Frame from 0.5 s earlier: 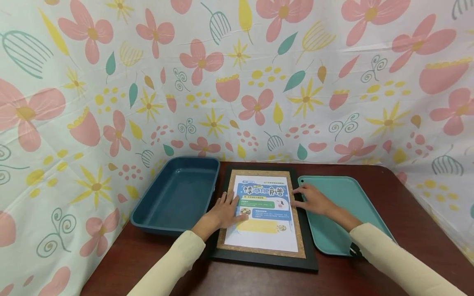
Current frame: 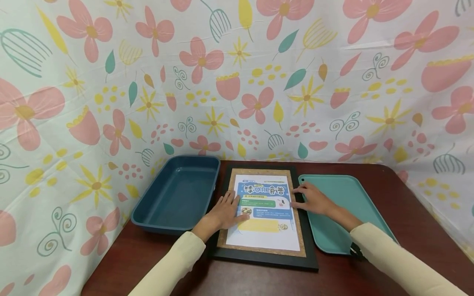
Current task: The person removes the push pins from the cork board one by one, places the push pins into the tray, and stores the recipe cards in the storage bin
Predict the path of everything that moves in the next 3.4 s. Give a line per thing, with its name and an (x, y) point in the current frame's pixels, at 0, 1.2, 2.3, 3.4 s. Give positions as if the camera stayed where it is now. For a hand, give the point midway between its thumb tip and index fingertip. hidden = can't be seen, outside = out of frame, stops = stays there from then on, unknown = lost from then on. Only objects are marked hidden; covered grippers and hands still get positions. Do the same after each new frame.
colorful printed recipe cards: (263, 210) (263, 210) (262, 208) (226, 183)
left hand: (252, 205) (243, 202) (241, 197) (205, 175)

